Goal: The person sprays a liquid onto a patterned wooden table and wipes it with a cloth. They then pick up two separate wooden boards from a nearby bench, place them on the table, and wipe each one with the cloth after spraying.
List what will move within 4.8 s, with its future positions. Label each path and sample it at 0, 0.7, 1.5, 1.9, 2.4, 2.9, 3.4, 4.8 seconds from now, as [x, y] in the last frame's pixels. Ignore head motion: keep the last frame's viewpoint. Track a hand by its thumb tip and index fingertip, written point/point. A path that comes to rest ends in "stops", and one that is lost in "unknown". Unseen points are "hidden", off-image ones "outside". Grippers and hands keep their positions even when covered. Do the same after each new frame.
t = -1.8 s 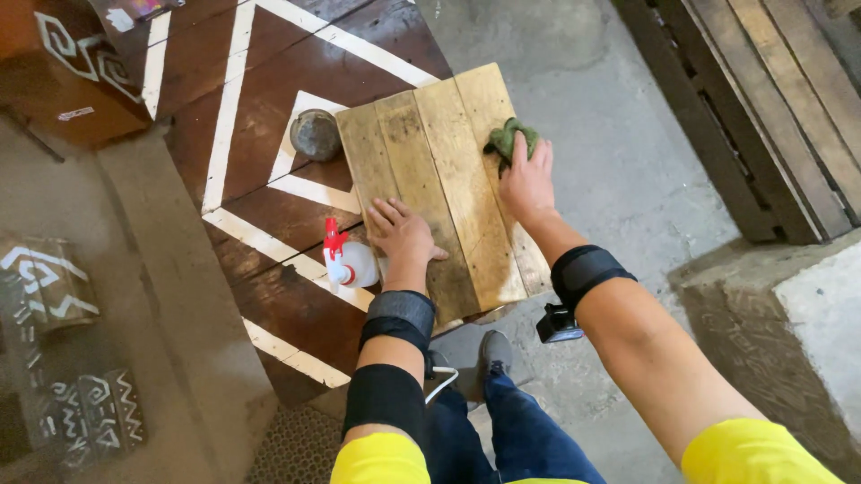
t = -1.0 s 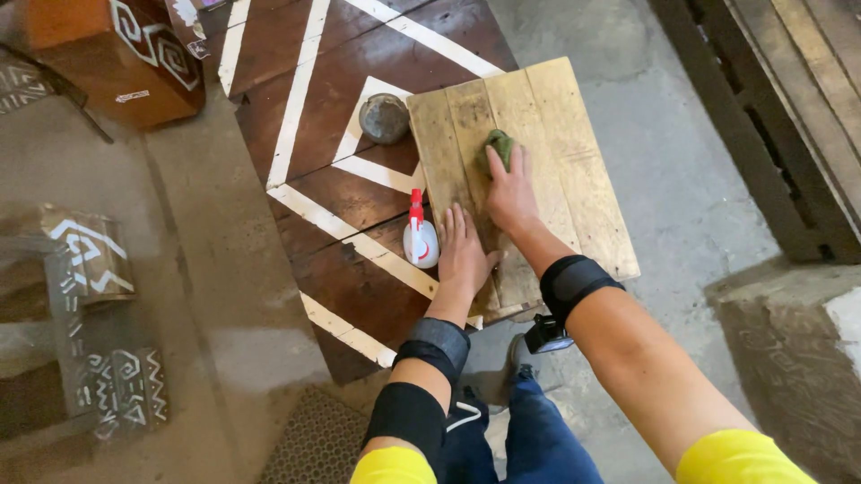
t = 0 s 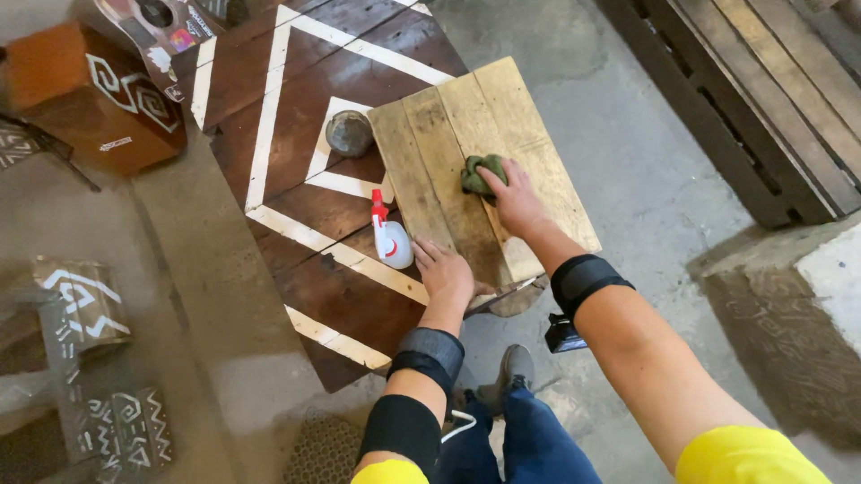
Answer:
green cloth: [483, 175] [513, 185] [430, 214] [438, 232] [509, 206] [504, 222] [434, 244] [533, 242]
left hand: [490, 290]/[429, 242] [467, 297]/[406, 247] [482, 292]/[424, 237] [473, 296]/[422, 250] [453, 310]/[406, 269] [465, 303]/[409, 253] [432, 277]/[430, 251] [460, 300]/[430, 253]
right hand: [501, 200]/[479, 167] [511, 222]/[513, 178] [442, 236]/[420, 214] [458, 254]/[432, 231] [519, 232]/[511, 193] [501, 251]/[502, 214] [436, 280]/[424, 246] [534, 280]/[530, 235]

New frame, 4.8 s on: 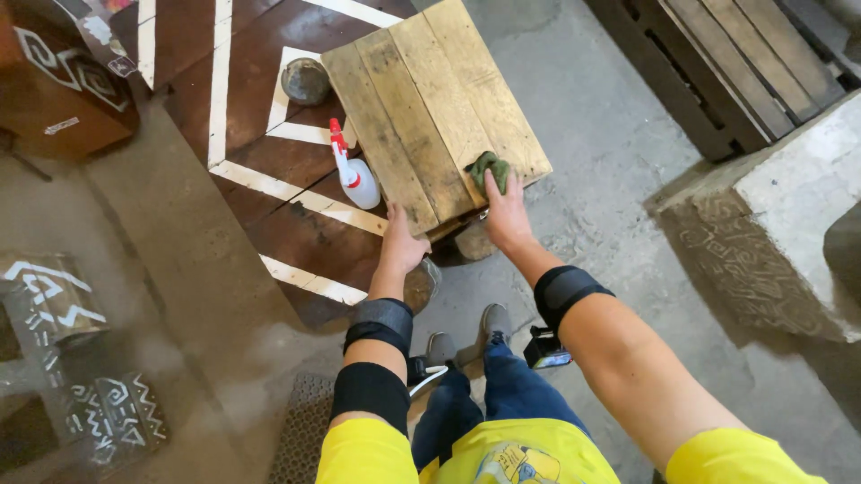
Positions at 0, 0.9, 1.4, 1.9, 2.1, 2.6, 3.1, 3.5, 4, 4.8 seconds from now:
green cloth: [490, 172] [367, 236] [307, 250] stops
pale square wooden plank board: [435, 116] [435, 116] [435, 116] [397, 126] [406, 124] [407, 138] [423, 139] [467, 115] [568, 16] outside
left hand: [425, 241]/[391, 198] [364, 246]/[353, 235] [368, 219]/[349, 211] [384, 209]/[362, 221] [391, 211]/[365, 225] [377, 209]/[356, 225] [373, 201]/[346, 212] [408, 179]/[375, 188] [501, 103]/[464, 116] [567, 9]/[524, 31]
right hand: [496, 213]/[487, 168] [380, 256]/[369, 226] [423, 194]/[427, 177] [478, 157]/[505, 134] [477, 156]/[508, 143] [483, 134]/[512, 138] [501, 157]/[532, 173] [527, 152]/[569, 169] [599, 96]/[646, 96] [656, 15]/[700, 21]

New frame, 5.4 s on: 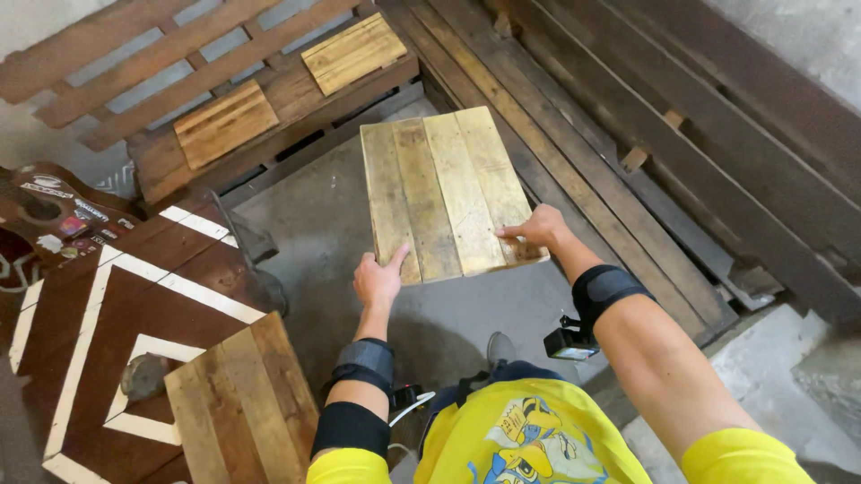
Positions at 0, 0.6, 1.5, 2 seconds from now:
pale square wooden plank board: [451, 195] [478, 134] [506, 27] [523, 18]
left hand: [408, 247]/[381, 261] [439, 179]/[415, 197] [455, 60]/[443, 80] [489, 55]/[480, 75]
right hand: [499, 234]/[539, 233] [525, 170]/[559, 174] [543, 62]/[560, 67] [563, 44]/[577, 47]

